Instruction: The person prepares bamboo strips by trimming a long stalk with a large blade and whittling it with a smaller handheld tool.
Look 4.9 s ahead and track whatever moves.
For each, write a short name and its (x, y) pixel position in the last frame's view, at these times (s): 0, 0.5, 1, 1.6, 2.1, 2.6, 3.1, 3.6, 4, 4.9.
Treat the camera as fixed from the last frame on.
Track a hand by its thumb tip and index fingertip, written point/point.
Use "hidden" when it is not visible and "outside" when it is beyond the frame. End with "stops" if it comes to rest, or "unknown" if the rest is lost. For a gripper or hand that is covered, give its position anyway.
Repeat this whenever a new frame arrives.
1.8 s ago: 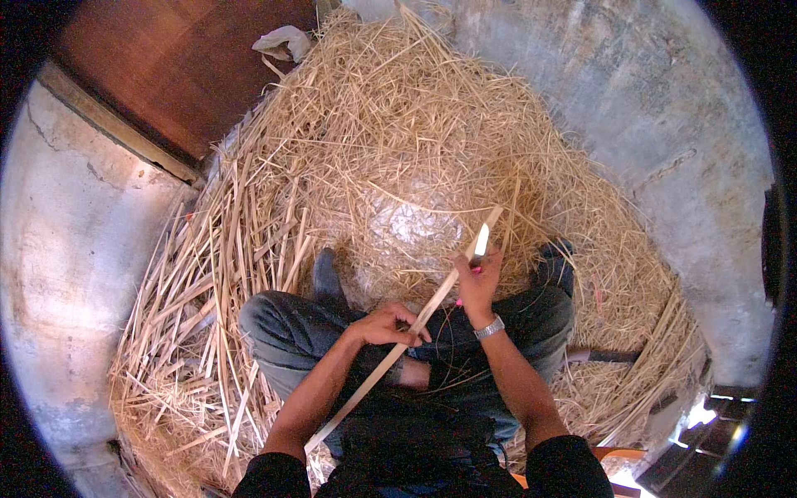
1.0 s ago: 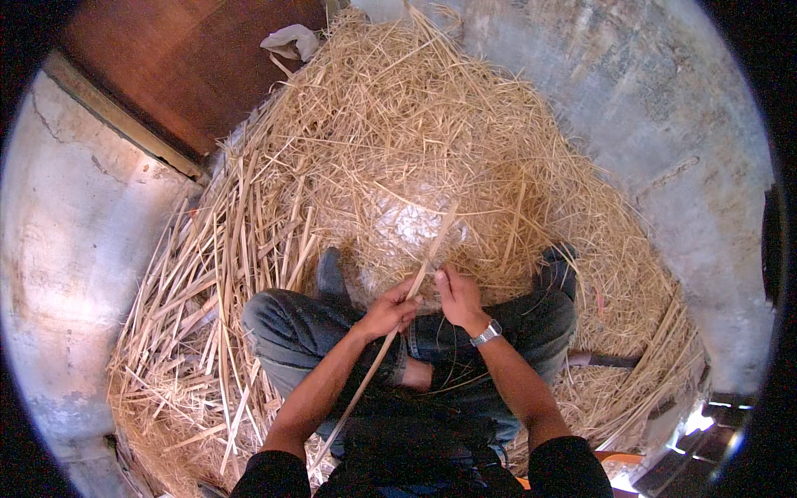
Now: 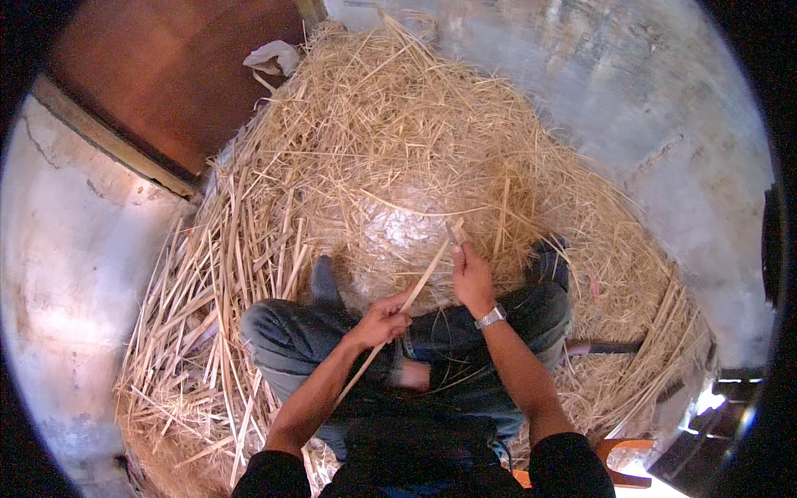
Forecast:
long bamboo strip: (396, 321) (399, 322) (400, 325) (402, 325) (380, 350) (384, 343) (377, 365) (347, 318) (346, 304) (349, 294)
small pink-handled knife: (456, 245) (479, 245) (475, 232) (485, 229) (437, 254) (448, 254) (464, 240) (430, 229) (396, 211) (361, 259)
left hand: (408, 322)/(420, 289) (408, 331)/(421, 298) (416, 317)/(422, 290) (416, 326)/(419, 303) (413, 319)/(417, 288) (416, 311)/(419, 279) (375, 393)/(370, 357) (291, 406)/(288, 389) (293, 402)/(300, 388) (295, 395)/(307, 383)
right hand: (456, 254)/(458, 248) (475, 240)/(478, 246) (478, 238)/(474, 238) (485, 235)/(490, 215) (446, 263)/(439, 245) (441, 265)/(443, 246) (454, 251)/(464, 224) (433, 231)/(431, 207) (402, 218)/(397, 200) (374, 267)/(367, 245)

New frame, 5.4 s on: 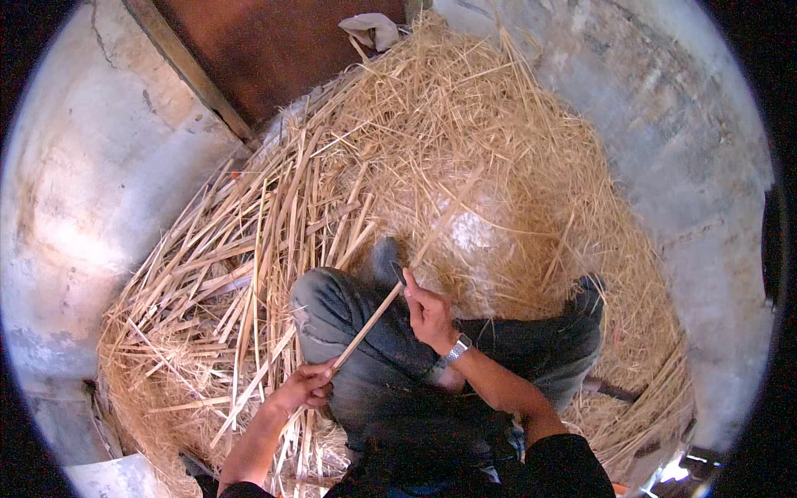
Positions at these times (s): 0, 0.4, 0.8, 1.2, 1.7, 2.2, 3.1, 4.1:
long bamboo strip: (398, 286) (404, 290) (379, 294) (64, 115) (421, 102) (488, 93) (544, 44) (506, 51)
small pink-handled knife: (403, 281) (402, 297) (487, 287) (543, 294) stops
machete with wooden handle: (606, 388) (606, 388) (606, 388) (606, 388) (606, 388) (612, 393) (678, 326) (756, 265)
left hand: (331, 374)/(342, 361) (332, 376)/(343, 362) (339, 360)/(350, 347) (101, 127)/(87, 103) (451, 170)/(442, 147) (444, 122)/(418, 84) unknown
right hand: (409, 295)/(406, 271) (408, 307)/(402, 286) (478, 288)/(471, 271) (559, 279)/(573, 259) (588, 375)/(601, 380) (583, 371)/(599, 379) (636, 352)/(659, 337) (707, 272)/(723, 216)

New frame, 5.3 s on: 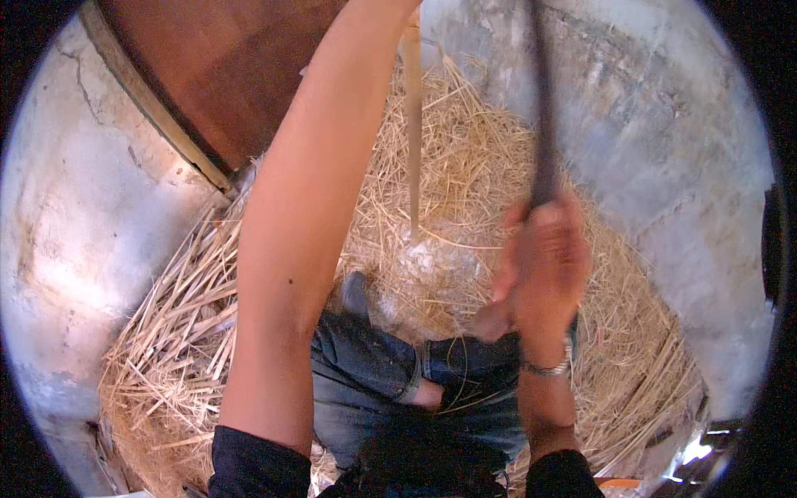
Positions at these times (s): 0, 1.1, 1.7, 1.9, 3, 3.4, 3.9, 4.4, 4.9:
long bamboo strip: (413, 93) (375, 87) (386, 102) (369, 95) (373, 85) (374, 76) (392, 86) (389, 83) (383, 88)
machete with wooden handle: (544, 174) (457, 251) (441, 203) (633, 146) (478, 180) (498, 177) (531, 184) (589, 168) (562, 166)
right hand: (549, 213)/(548, 184) (472, 270)/(452, 269) (483, 200)/(450, 245) (645, 146)/(574, 214) (554, 175)/(513, 250) (526, 203)/(493, 180) (545, 194)/(513, 213) (593, 178)/(552, 236) (555, 206)/(528, 253)

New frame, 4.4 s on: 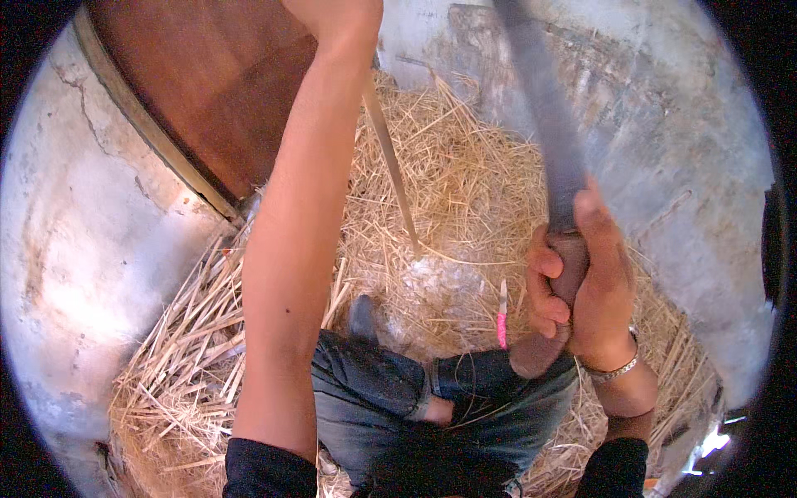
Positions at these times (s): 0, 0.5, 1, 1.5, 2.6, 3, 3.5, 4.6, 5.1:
long bamboo strip: (379, 121) (373, 126) (365, 118) (364, 115) (368, 110) (387, 115) (330, 103) (274, 150) (320, 134)
machete with wooden handle: (564, 187) (536, 189) (453, 225) (488, 234) (447, 285) (503, 230) (473, 290) (448, 325) (450, 296)
left hand: outside outside outside outside outside outside outside/(297, 3) (190, 87)/(243, 110) (304, 96)/(334, 110)
right hand: (570, 195)/(535, 253) (533, 227)/(514, 271) (506, 253)/(483, 261) (509, 232)/(484, 239) (456, 299)/(445, 303) (478, 283)/(453, 288) (477, 325)/(470, 319) (450, 354)/(451, 340) (453, 323)/(454, 311)

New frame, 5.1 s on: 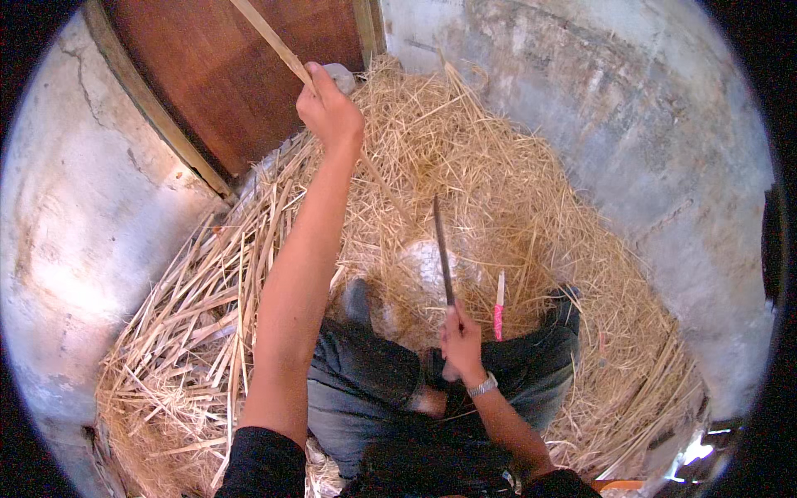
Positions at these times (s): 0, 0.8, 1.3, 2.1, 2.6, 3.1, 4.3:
long bamboo strip: (326, 106) (358, 85) (335, 82) (341, 72) (333, 74) (365, 109) (338, 89)
machete with wooden handle: (447, 284) (454, 173) (432, 244) (485, 141) (454, 201) (435, 240) (432, 259)
left hand: (313, 65)/(342, 83) (356, 47)/(357, 56) (337, 58)/(336, 61) (344, 55)/(346, 56) (333, 50)/(336, 63) (359, 47)/(353, 77) (334, 55)/(348, 78)
right hand: (450, 312)/(450, 300) (460, 212)/(438, 224) (440, 252)/(431, 268) (480, 192)/(451, 214) (470, 227)/(450, 249) (447, 264)/(431, 286) (435, 272)/(436, 283)

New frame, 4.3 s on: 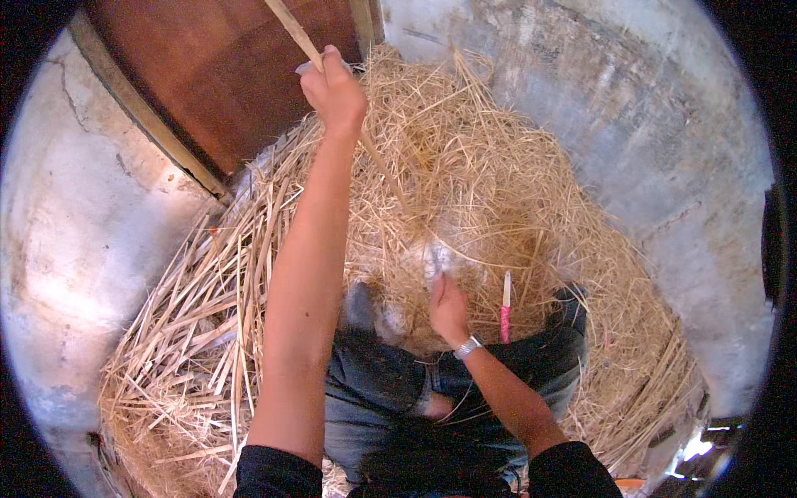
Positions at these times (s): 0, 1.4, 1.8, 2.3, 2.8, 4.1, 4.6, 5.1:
long bamboo strip: (331, 85) (237, 181) (287, 362) (348, 385) (369, 339) (372, 330) (383, 318) (377, 317)
small pink-handled knife: (506, 308) (506, 308) (500, 306) (512, 297) (525, 316) (494, 226) (465, 221) (420, 278)
machete with wooden handle: (436, 264) (640, 391) (624, 386) stops
left hand: (326, 47)/(342, 72) (303, 184)/(310, 188) (301, 329)/(314, 314) (369, 414)/(359, 391) (333, 455)/(320, 448) (278, 437)/(279, 447) (299, 420)/(296, 430) (305, 419)/(302, 429)
right hand: (438, 276)/(440, 286) (624, 367)/(622, 367) (502, 315)/(509, 307) (495, 318)/(507, 299) (514, 318)/(520, 306) (494, 226)/(489, 227) (469, 228)/(472, 239) (424, 280)/(428, 291)

